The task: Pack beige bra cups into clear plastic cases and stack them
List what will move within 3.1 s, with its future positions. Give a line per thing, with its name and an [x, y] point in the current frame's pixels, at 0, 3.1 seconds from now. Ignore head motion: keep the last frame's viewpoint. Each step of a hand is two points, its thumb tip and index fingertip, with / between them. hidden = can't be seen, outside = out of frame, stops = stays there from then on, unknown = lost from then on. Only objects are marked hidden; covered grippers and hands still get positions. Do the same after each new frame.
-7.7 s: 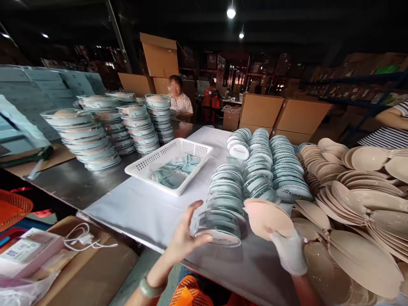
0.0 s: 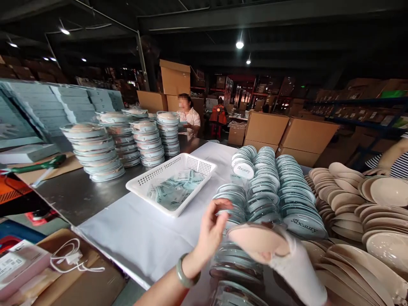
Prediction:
left hand: [228, 210]/[230, 206] [239, 216]/[233, 217]
right hand: [264, 244]/[262, 221] [270, 214]/[261, 205]

